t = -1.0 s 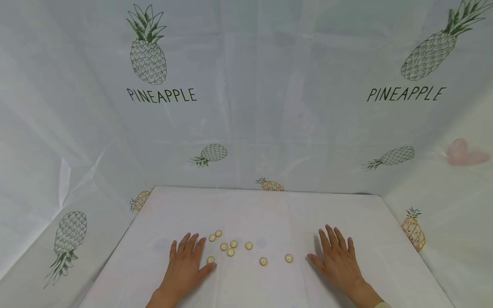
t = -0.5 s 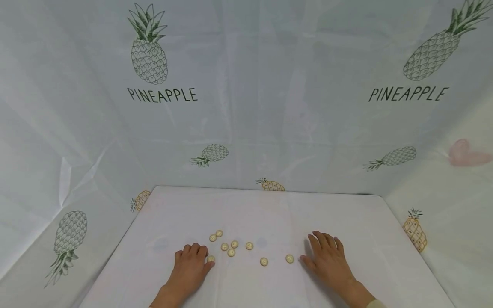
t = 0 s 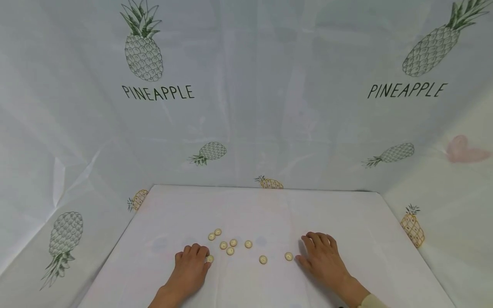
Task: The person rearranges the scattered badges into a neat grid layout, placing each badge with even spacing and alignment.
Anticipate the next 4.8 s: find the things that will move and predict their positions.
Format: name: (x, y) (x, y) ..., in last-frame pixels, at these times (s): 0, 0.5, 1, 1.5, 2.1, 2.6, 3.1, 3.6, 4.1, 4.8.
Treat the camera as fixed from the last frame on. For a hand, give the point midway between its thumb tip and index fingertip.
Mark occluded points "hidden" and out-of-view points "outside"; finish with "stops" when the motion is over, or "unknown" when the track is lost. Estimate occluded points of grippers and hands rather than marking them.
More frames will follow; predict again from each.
round cream badge: (289, 256) (287, 255) (289, 254) (289, 254) (290, 245) (290, 216) (284, 210) stops
right hand: (303, 253) (293, 262) (295, 260) (293, 260) (295, 249) (295, 219) (290, 214) stops

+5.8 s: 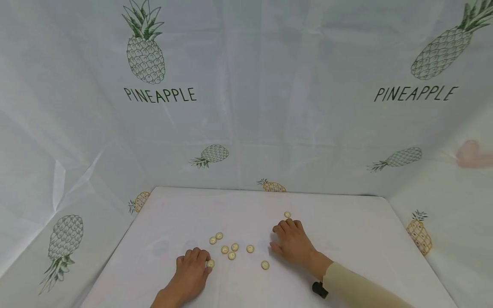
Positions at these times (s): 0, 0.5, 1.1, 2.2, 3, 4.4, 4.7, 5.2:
round cream badge: (265, 264) (264, 265) hidden (266, 263) (272, 251) (277, 214) stops
right hand: (275, 242) (266, 268) (268, 269) (269, 269) (278, 255) (283, 217) stops

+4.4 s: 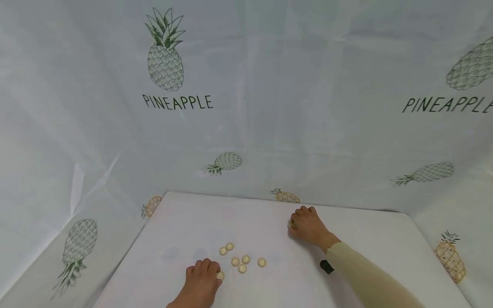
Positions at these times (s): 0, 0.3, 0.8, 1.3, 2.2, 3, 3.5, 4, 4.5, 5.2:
right hand: (296, 229) (294, 230) (293, 230) (292, 230) (283, 242) (264, 268) (267, 269) (268, 269) (268, 271) (271, 266)

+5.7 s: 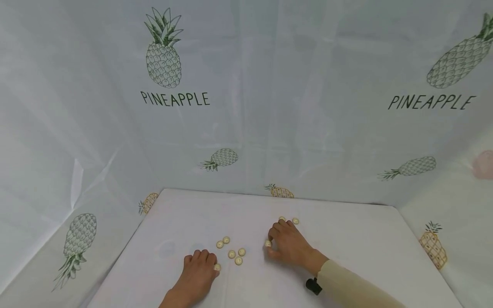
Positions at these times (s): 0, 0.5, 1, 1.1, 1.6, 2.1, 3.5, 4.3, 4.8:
round cream badge: (268, 244) (278, 233) (275, 218) (272, 217) (266, 217) stops
right hand: (272, 249) (282, 236) (280, 221) (277, 221) (271, 221) (269, 221) (243, 252) (245, 256) (246, 256)

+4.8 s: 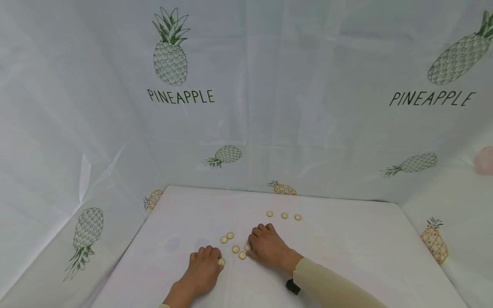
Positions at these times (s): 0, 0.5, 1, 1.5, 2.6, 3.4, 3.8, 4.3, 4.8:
round cream badge: (248, 248) (247, 247) (251, 243) (268, 238) (301, 228) stops
right hand: (250, 251) (249, 252) (254, 247) (272, 241) (306, 233) (304, 234) (304, 234) (305, 233) (290, 233)

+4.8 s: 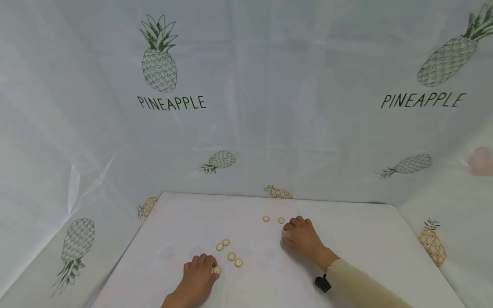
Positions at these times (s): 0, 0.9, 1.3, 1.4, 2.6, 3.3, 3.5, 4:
round cream badge: (238, 263) (236, 262) (241, 260) (242, 260) (243, 260) (252, 256) (262, 248) (291, 232)
right hand: (286, 238) (237, 265) (244, 264) (243, 263) (245, 266) (256, 260) (266, 252) (295, 237)

